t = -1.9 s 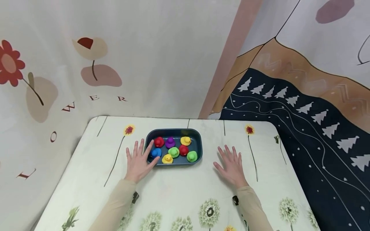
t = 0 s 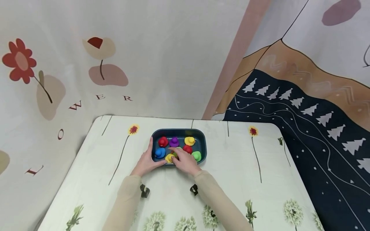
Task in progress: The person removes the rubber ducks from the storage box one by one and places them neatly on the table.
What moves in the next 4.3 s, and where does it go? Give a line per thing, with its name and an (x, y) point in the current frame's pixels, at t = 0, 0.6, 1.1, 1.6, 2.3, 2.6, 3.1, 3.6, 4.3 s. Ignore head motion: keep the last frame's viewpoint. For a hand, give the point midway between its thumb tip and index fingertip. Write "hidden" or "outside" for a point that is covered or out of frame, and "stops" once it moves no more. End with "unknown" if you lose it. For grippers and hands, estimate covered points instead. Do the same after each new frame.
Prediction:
yellow rubber duck: (170, 158) (168, 158) (168, 159) (173, 157) (189, 149) (196, 147) (209, 143) (216, 144) (217, 141)
right hand: (164, 154) (161, 159) (162, 159) (168, 156) (185, 147) (193, 145) (206, 141) (213, 142) (214, 138)

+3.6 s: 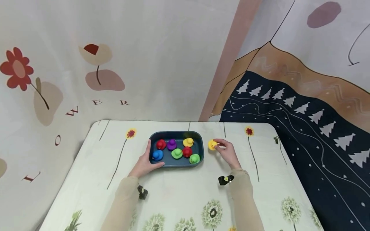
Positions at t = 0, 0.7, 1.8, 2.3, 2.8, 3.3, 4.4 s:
right hand: (210, 143) (210, 139) (212, 138) (208, 139) (200, 142) (192, 146) (178, 150)

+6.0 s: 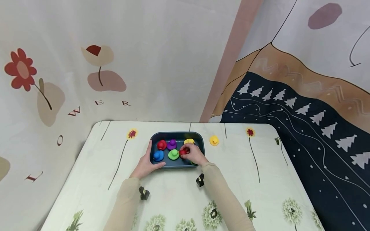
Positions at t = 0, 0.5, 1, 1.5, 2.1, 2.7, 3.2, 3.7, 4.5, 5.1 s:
red rubber duck: (184, 152) (183, 153) (185, 152) (189, 153) (204, 148) (217, 145) (225, 144) (227, 144) (225, 142) (225, 141)
right hand: (175, 154) (176, 152) (177, 152) (183, 152) (199, 147) (213, 144) (221, 143) (223, 142) stops

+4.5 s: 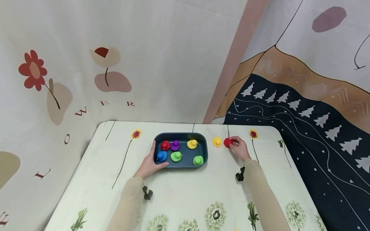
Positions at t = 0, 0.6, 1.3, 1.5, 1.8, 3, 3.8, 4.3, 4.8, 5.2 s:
right hand: (225, 142) (226, 141) (221, 140) (219, 141) (211, 143) (178, 153) (172, 153) (170, 159) (170, 158) (173, 154)

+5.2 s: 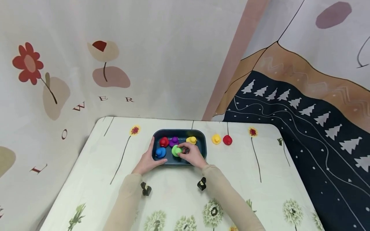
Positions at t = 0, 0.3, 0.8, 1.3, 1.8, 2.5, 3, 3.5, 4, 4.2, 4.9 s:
green rubber duck: (176, 151) (180, 152) (188, 154) (201, 152) (212, 147) (230, 143) (238, 142) stops
right hand: (172, 151) (175, 152) (184, 154) (198, 153) (210, 147) (228, 143) (236, 141) (235, 140) (235, 140) (236, 140) (228, 138)

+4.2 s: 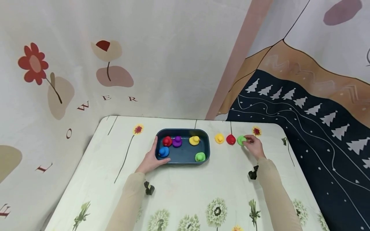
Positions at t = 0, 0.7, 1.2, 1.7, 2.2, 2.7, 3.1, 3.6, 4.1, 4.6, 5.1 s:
green rubber duck: (200, 157) (200, 157) (200, 157) (200, 157) (200, 157) (200, 157) (200, 157) (199, 157) (201, 155) (200, 151) (204, 149)
right hand: (239, 139) (231, 138) (219, 145) (208, 150) (200, 154) (194, 157) (193, 157) (192, 157) (195, 153) (195, 150) (199, 149)

